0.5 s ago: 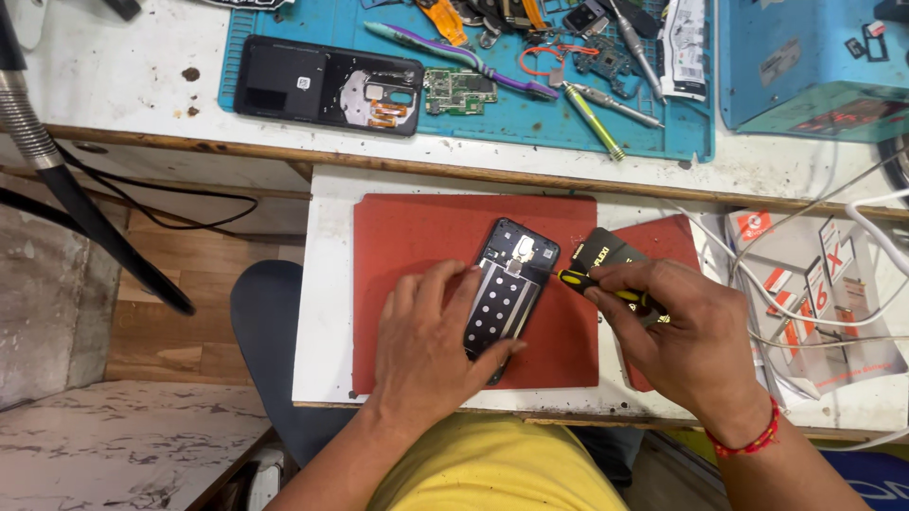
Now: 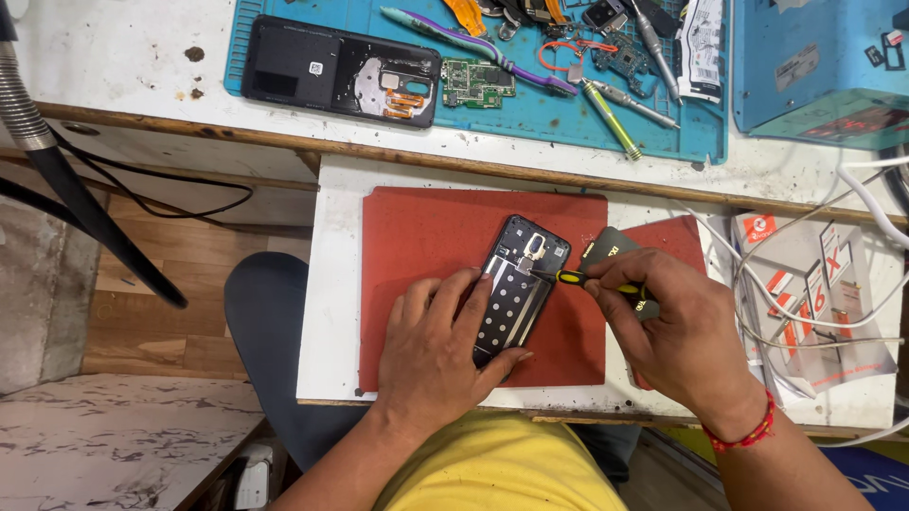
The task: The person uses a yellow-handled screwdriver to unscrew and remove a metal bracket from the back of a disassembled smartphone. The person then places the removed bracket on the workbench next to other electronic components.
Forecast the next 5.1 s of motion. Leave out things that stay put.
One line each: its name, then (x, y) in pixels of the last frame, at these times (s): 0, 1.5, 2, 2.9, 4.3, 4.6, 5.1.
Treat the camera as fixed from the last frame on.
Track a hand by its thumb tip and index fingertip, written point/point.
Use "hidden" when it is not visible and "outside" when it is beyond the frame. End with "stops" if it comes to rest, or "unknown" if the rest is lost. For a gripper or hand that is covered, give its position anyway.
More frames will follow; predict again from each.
yellow and black screwdriver: (599, 282) (649, 305) (644, 308) (644, 309) (669, 309) (651, 284) (617, 280)
opened smartphone with dotted battery cover: (514, 294) (509, 299) (513, 299) (504, 298) (473, 267) (474, 270) (466, 274)
left hand: (526, 357)/(480, 283) (507, 275)/(510, 269) (513, 277)/(508, 271) (384, 98)/(373, 88) (481, 245)/(450, 204) (447, 251)/(411, 208) (540, 357)/(531, 309)
right hand: (596, 289)/(610, 282) (653, 306)/(669, 302) (646, 311)/(663, 306) (652, 313)/(673, 308) (679, 300)/(735, 298) (644, 286)/(710, 282) (608, 282)/(669, 278)

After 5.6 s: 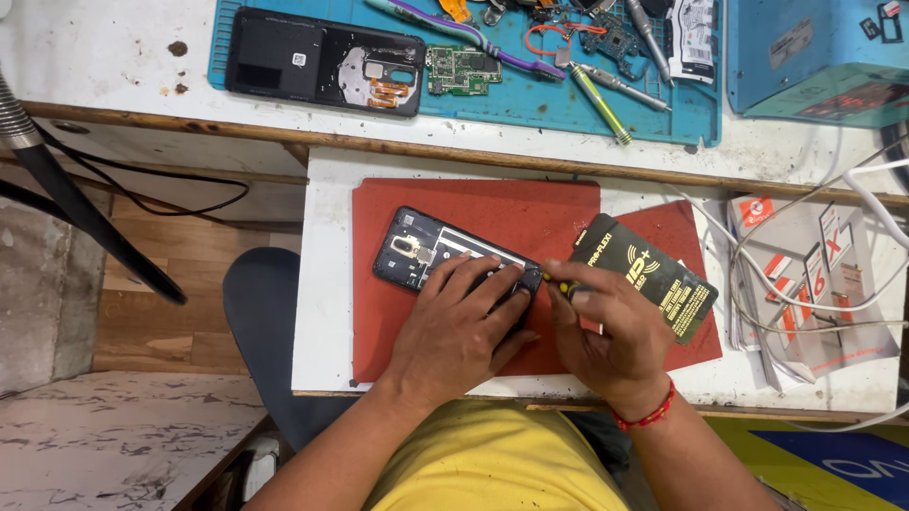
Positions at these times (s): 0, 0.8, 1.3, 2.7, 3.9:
yellow and black screwdriver: (567, 288) (563, 269) (561, 242) (581, 258) (643, 291)
opened smartphone with dotted battery cover: (454, 263) (455, 267) (446, 261) (471, 277) (462, 271)
left hand: (531, 339)/(523, 295) (530, 342)/(519, 302) (525, 326)/(517, 290) (546, 291)/(536, 266) (354, 66)/(341, 58)
right hand: (555, 288)/(590, 292) (572, 275)/(584, 252) (554, 268)/(558, 239) (590, 266)/(582, 236) (654, 304)/(678, 298)

